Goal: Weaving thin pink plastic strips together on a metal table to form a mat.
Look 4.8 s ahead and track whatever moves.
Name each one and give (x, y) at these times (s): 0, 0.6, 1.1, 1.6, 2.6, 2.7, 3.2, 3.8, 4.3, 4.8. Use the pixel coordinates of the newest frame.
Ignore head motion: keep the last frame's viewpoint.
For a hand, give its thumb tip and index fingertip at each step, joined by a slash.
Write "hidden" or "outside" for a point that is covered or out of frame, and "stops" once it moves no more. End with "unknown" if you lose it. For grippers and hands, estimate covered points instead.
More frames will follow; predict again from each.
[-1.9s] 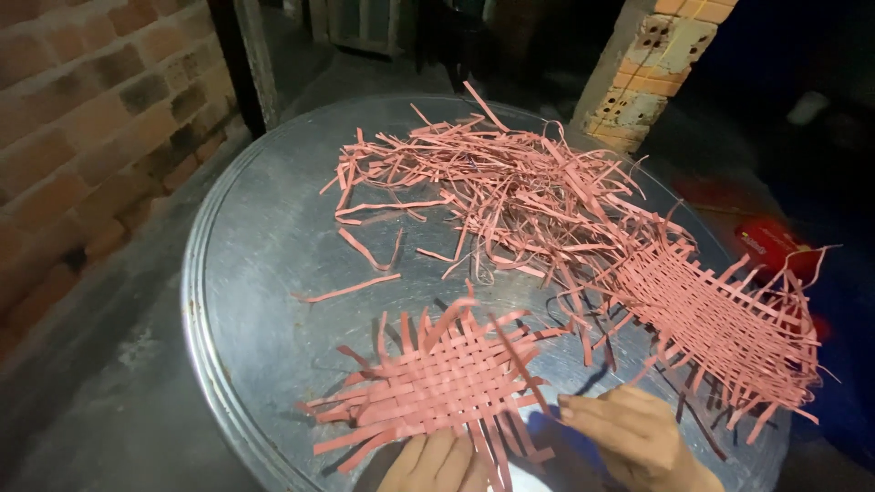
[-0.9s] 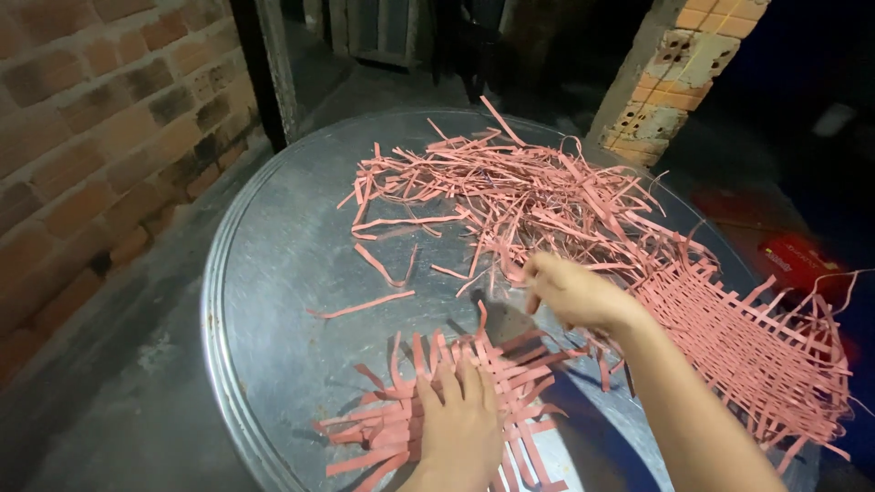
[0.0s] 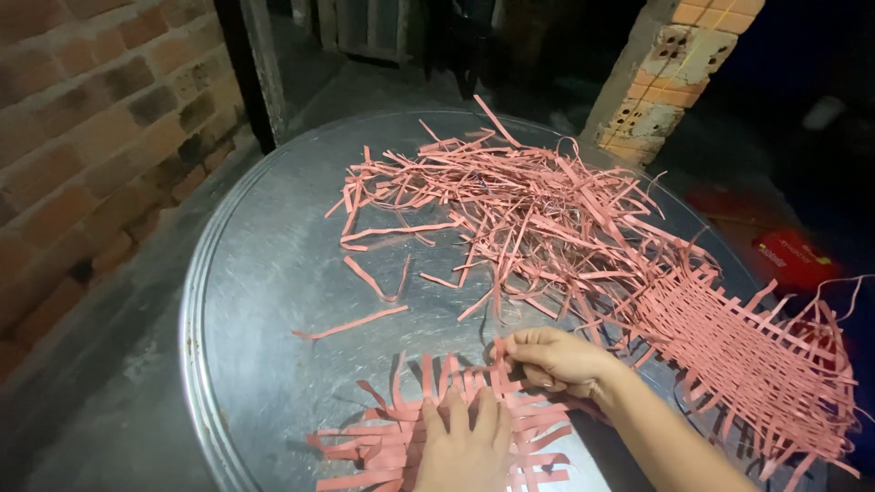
long pink plastic strip: (498, 344) (508, 355) (522, 377) (520, 388) (513, 371) (510, 371) (480, 387) (512, 373) (464, 363) (482, 375)
left hand: (512, 450)/(498, 404) (512, 449)/(499, 404) (508, 446)/(495, 402) (511, 452)/(507, 399) (520, 452)/(501, 408) (504, 439)/(498, 405) (515, 459)/(503, 409) (517, 458)/(502, 412) (512, 454)/(504, 410) (506, 444)/(495, 425)
right hand: (506, 344)/(510, 367) (509, 361)/(511, 367) (514, 357)/(503, 374) (525, 374)/(534, 374) (529, 385)/(521, 362) (531, 383)/(523, 364) (529, 386)/(517, 372) (549, 378)/(548, 370) (526, 387)/(525, 377) (491, 394)/(472, 385)

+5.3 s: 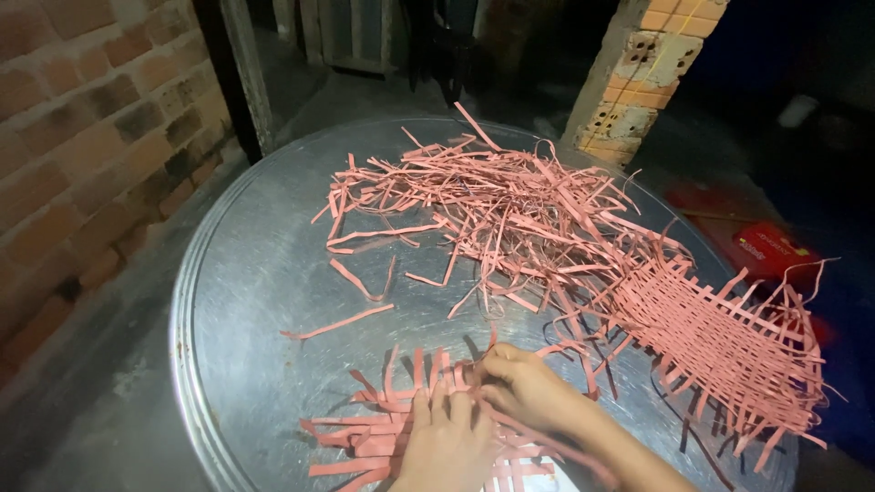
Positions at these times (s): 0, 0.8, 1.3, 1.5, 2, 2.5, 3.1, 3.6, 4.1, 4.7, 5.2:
long pink plastic strip: (481, 400) (505, 385) (496, 361) (494, 350) (489, 364) (478, 387) (467, 377) (459, 387) (458, 394) (450, 383) (444, 375)
left hand: (497, 442)/(478, 400) (460, 388)/(471, 372) (452, 428)/(474, 408) (466, 431)/(481, 407) (472, 426)/(479, 414) (471, 432)/(463, 416) (465, 398)/(452, 378) (452, 404)/(446, 354) (443, 411)/(449, 391) (461, 411)/(449, 385) (444, 387)/(451, 381)
right hand: (479, 391)/(475, 385) (488, 386)/(472, 380) (486, 374)/(475, 379) (484, 372)/(475, 377) (482, 378)/(483, 385) (477, 377)/(465, 373) (466, 379)/(470, 392) (485, 393)/(468, 373) (500, 404)/(508, 384) (477, 387)/(454, 377) (462, 384)/(452, 376)

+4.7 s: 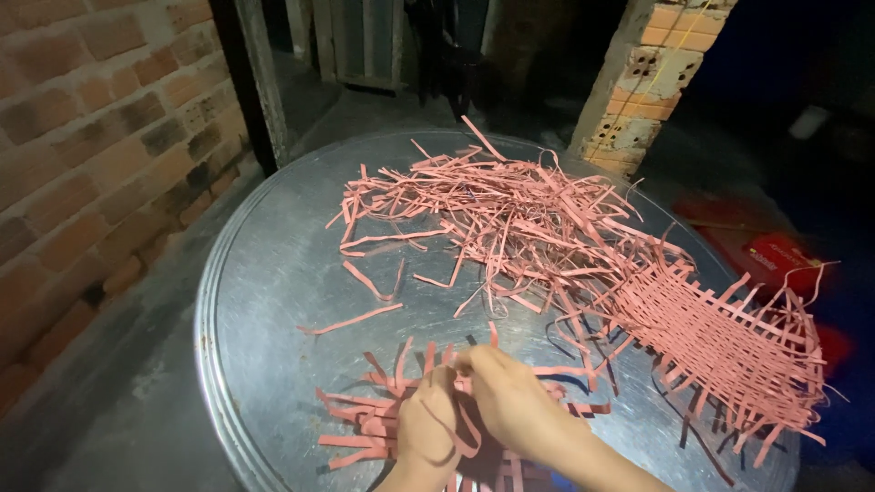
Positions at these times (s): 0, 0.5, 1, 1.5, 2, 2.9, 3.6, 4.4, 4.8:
long pink plastic strip: (457, 376) (452, 369) (477, 355) (486, 353) (483, 354) (482, 354) (484, 351) (476, 353) (453, 344)
left hand: (467, 404)/(456, 380) (451, 380)/(457, 375) (449, 362)/(449, 372) (445, 364)/(451, 364) (444, 366)/(459, 352) (451, 344)/(455, 342) (456, 374)/(462, 367) (456, 390)/(462, 388) (464, 387)/(470, 381)
right hand: (482, 377)/(460, 368) (468, 379)/(459, 371) (471, 375)/(465, 380) (473, 378)/(467, 387) (469, 376)/(468, 383) (465, 374)/(459, 379) (474, 373)/(470, 371) (470, 375)/(474, 381) (471, 381)/(463, 380)

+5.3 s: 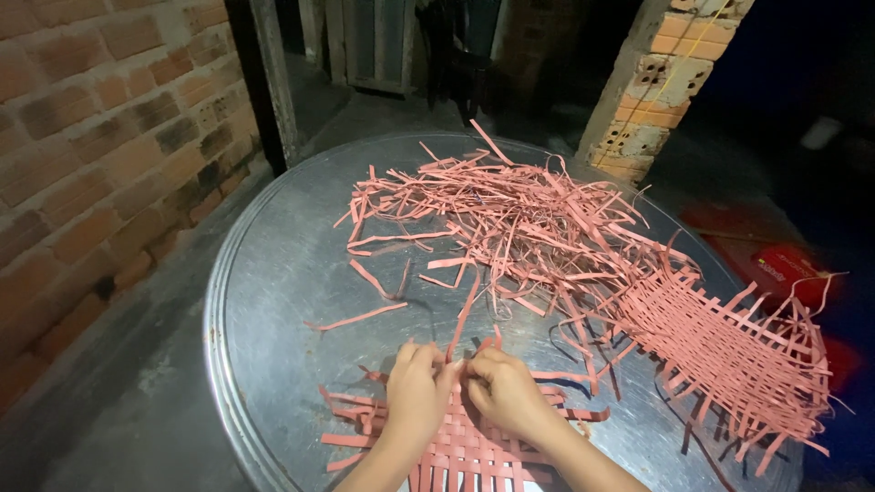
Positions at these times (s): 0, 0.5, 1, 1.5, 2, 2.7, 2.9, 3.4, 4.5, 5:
long pink plastic strip: (453, 347) (448, 356) (445, 372) (447, 376) (461, 370) (440, 368) (448, 355) (435, 353) (453, 350) (439, 349)
left hand: (451, 366)/(443, 371) (449, 353)/(440, 371) (437, 376)/(412, 344) (455, 357)/(441, 380) (447, 374)/(433, 383) (434, 368)/(412, 319) (439, 379)/(438, 383) (431, 373)/(438, 379) (429, 366)/(432, 373) (440, 384)/(443, 385)
right hand: (478, 381)/(474, 386) (473, 381)/(474, 388) (520, 351)/(518, 344) (526, 376)/(517, 388) (528, 383)/(521, 384) (465, 382)/(457, 388) (474, 377)/(467, 382) (470, 385)/(448, 377) (457, 377)/(455, 380) (460, 385)/(450, 384)

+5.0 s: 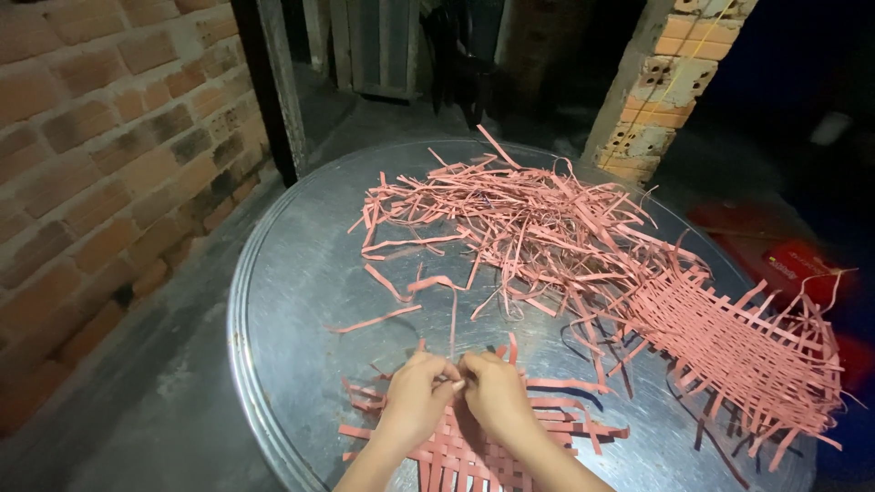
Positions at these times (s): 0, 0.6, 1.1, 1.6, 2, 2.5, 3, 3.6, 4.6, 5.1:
long pink plastic strip: (453, 350) (446, 353) (445, 354) (442, 354) (452, 356) (448, 362) (445, 380) (441, 386) (478, 384) (481, 384)
left hand: (454, 384)/(457, 384) (420, 423)/(433, 404) (427, 426)/(418, 410) (432, 433)/(421, 423) (419, 448)/(426, 421) (420, 452)/(431, 423) (429, 452)/(433, 440) (451, 428)/(453, 412) (461, 428)/(475, 389) (465, 426)/(475, 386)
right hand: (473, 385)/(464, 384) (456, 369)/(461, 387) (466, 382)/(456, 390) (464, 382)/(453, 387) (467, 379)/(458, 385) (467, 380)/(460, 382) (464, 381)/(462, 388) (462, 386)/(460, 398) (507, 428)/(502, 380) (509, 431)/(506, 394)

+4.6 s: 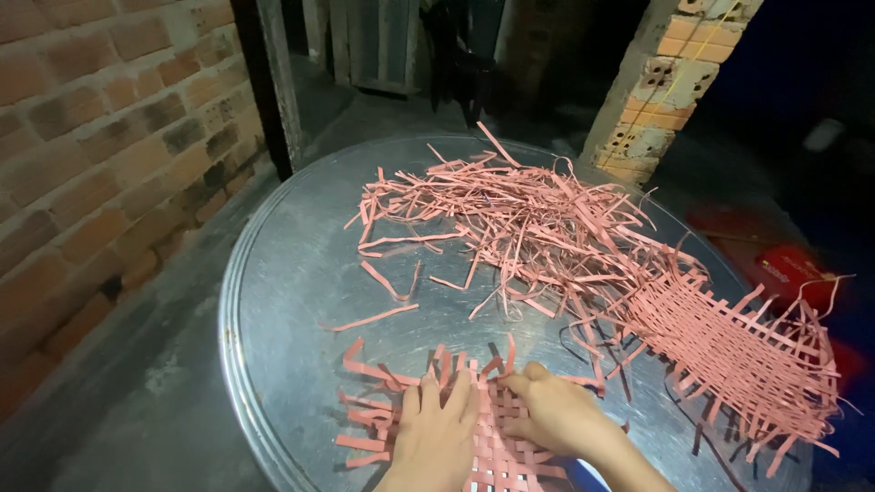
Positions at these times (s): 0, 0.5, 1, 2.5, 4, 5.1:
long pink plastic strip: (476, 384) (479, 384) (484, 384) (483, 384) (499, 393) (495, 391)
left hand: (458, 428)/(473, 389) (463, 427)/(473, 386) (461, 432)/(477, 384) (485, 426)/(482, 385) (498, 438)/(482, 394) (501, 446)/(483, 391)
right hand: (505, 429)/(501, 381) (507, 432)/(505, 395) (506, 432)/(504, 395) (507, 485)/(510, 407) (522, 488)/(509, 423) (543, 486)/(520, 407)

